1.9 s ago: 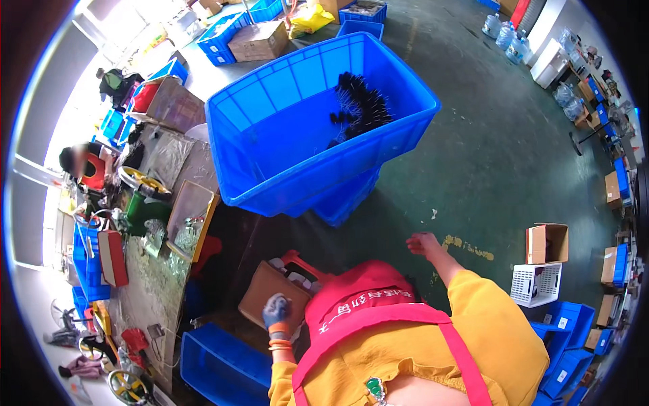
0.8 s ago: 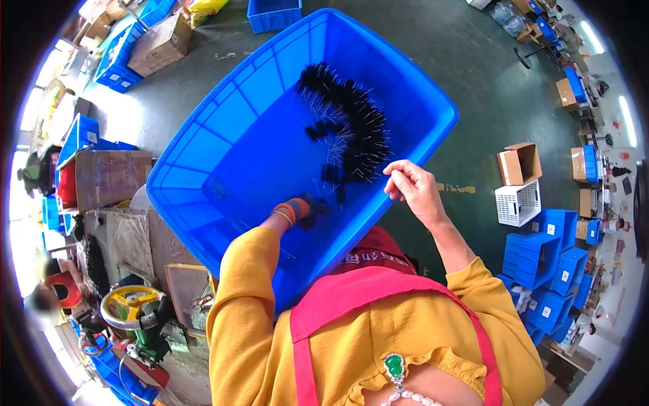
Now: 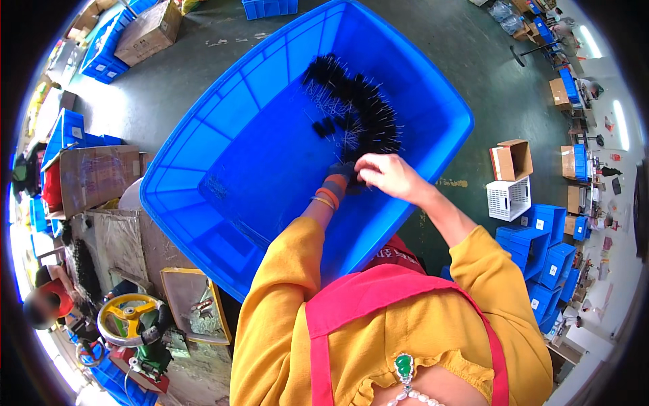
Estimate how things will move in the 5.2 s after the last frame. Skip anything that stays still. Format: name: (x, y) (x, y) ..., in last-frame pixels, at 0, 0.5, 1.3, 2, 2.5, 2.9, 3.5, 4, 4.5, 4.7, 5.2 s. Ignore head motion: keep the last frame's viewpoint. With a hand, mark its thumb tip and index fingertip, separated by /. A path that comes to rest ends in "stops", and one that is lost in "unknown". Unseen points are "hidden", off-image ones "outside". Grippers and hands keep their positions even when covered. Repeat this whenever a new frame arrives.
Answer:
single black wire brush: hidden (351, 181) (369, 133) (422, 145) (450, 162) (453, 159) (453, 148) (439, 145) (437, 146) (440, 145) (444, 140)
left hand: (359, 170)/(358, 169) (339, 165)/(345, 172) (345, 135)/(351, 126) (396, 150)/(406, 139) (413, 171)/(421, 162) (429, 196)/(434, 204) (421, 190)/(432, 189) (420, 192)/(428, 193) (419, 187)/(427, 191) stops
right hand: (363, 173)/(359, 170) (353, 153)/(353, 151) (364, 159)/(362, 158) (444, 144)/(438, 156) (471, 154)/(467, 175) (469, 155)/(456, 160) (440, 162)/(440, 166) (432, 166)/(428, 169) (425, 168)/(427, 171) (423, 167)/(427, 169) (434, 160)/(430, 164)

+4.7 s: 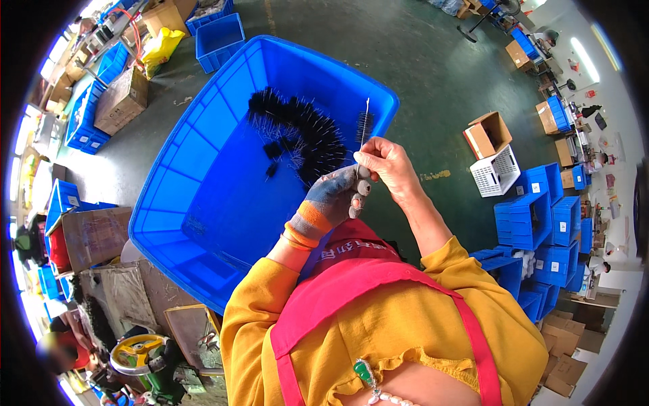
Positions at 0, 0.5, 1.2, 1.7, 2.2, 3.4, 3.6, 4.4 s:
large bundle of black wire brushes: (306, 126) (306, 126) (306, 126) (306, 126) (310, 120) (307, 121) (296, 117) (192, 162)
single black wire brush: (364, 130) (367, 124) (301, 138) hidden hidden hidden hidden hidden
left hand: (352, 172)/(365, 174) (354, 173)/(367, 175) (286, 168)/(281, 165) (275, 136)/(279, 125) (297, 119)/(270, 105) (305, 131)/(308, 130) (293, 128)/(297, 126) (218, 163)/(212, 150)
right hand: (355, 155)/(361, 156) (363, 146)/(364, 151) (284, 153)/(283, 158) (305, 168)/(310, 179) (330, 147)/(327, 155) (322, 135)/(312, 132) (311, 130)/(302, 126) (232, 148)/(214, 154)

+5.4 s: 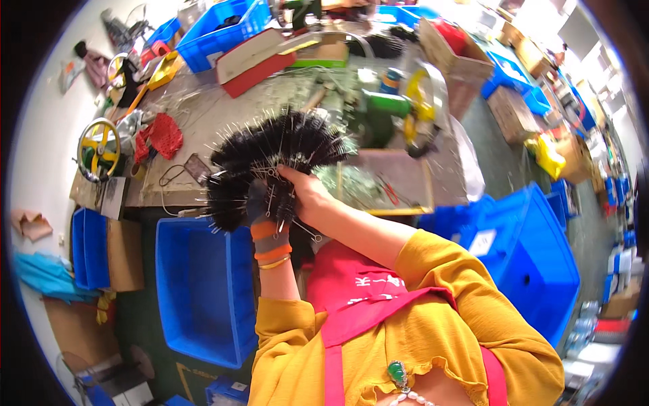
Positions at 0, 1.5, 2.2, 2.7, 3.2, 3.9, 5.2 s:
large bundle of black wire brushes: (272, 157) (255, 131) (271, 135) (269, 127) (261, 128) stops
small bunch of black wire brushes: hidden hidden hidden hidden hidden (521, 288) (578, 267)
left hand: (258, 185)/(267, 175) (254, 153)/(264, 151) (281, 153)/(291, 156) (267, 156)/(271, 157) (251, 156)/(260, 154) (255, 191)/(256, 186) (293, 243)/(294, 239)
right hand: (281, 164)/(272, 166) (268, 140)/(265, 144) (286, 134)/(285, 138) (284, 140)/(293, 143) (335, 180)/(334, 185) (519, 303)/(525, 297) (568, 267)/(564, 268)

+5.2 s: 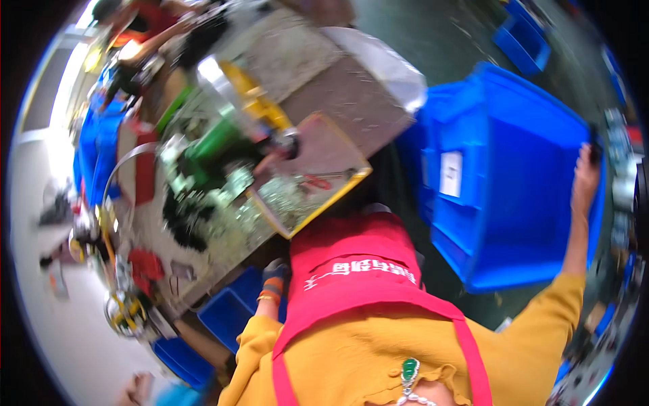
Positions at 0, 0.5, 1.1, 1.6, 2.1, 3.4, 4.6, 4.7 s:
small bunch of black wire brushes: (594, 147) (255, 229) (232, 220) (205, 184) (200, 183) hidden hidden hidden
left hand: (282, 266)/(282, 259) (327, 313)/(324, 310) (327, 307)/(323, 303) (297, 286)/(293, 280) (259, 290)/(254, 292) (208, 223)/(194, 218) (203, 211)/(192, 204) (203, 210)/(192, 203)
right hand: (581, 151)/(575, 148) (260, 229)/(240, 233) (223, 229)/(225, 230) (211, 187)/(200, 185) (208, 186)/(200, 185) (195, 203)/(178, 195) (176, 195)/(175, 189) (179, 195)/(177, 189)

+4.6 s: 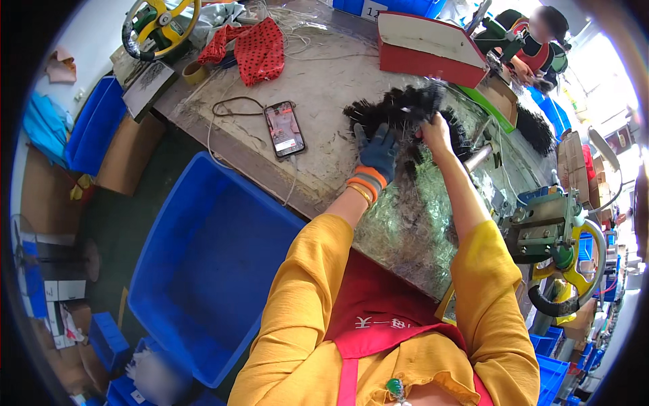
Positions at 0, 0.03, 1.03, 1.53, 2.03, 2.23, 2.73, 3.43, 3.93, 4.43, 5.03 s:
handful of black wire brushes: (430, 104) (430, 104) (458, 137) (429, 165) (424, 142) (419, 142) (406, 146) (411, 181) (403, 203) (412, 211) (413, 229)
left hand: (392, 159)/(398, 140) (393, 159)/(399, 139) (443, 146)/(433, 131) (434, 185)/(433, 195) (413, 138)/(417, 146) (410, 143)/(413, 146) (408, 158)/(415, 158) (410, 204)/(413, 201) (394, 225)/(399, 211) (396, 242)/(399, 238) (399, 248)/(406, 239)
right hand: (418, 121)/(421, 117) (418, 124)/(422, 120) (457, 153)/(452, 159) (419, 195)/(421, 192) (436, 191)/(445, 176) (426, 187)/(428, 168) (446, 191)/(442, 190) (446, 208)/(443, 205) (456, 170)/(432, 162) (427, 194)/(431, 174) (444, 162)/(425, 147)

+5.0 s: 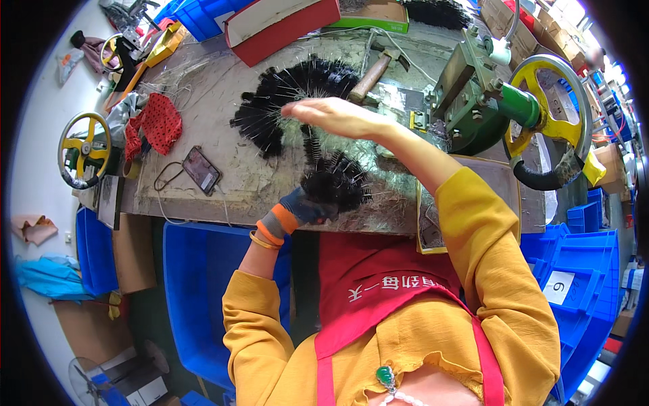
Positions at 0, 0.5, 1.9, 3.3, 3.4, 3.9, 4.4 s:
handful of black wire brushes: (335, 183) (326, 176) (338, 152) (307, 124) (310, 124) (346, 148) (384, 149)
left hand: (330, 207)/(335, 195) (324, 196)/(329, 179) (324, 164)/(320, 161) (291, 138)/(302, 139) (298, 139)/(305, 138) (328, 154)/(329, 152) (375, 141)/(378, 133)
right hand: (296, 113)/(287, 111) (303, 99)/(297, 105) (328, 123)/(318, 111) (339, 138)/(335, 136) (339, 136)/(336, 142) (390, 118)/(385, 104) (393, 114)/(387, 106)

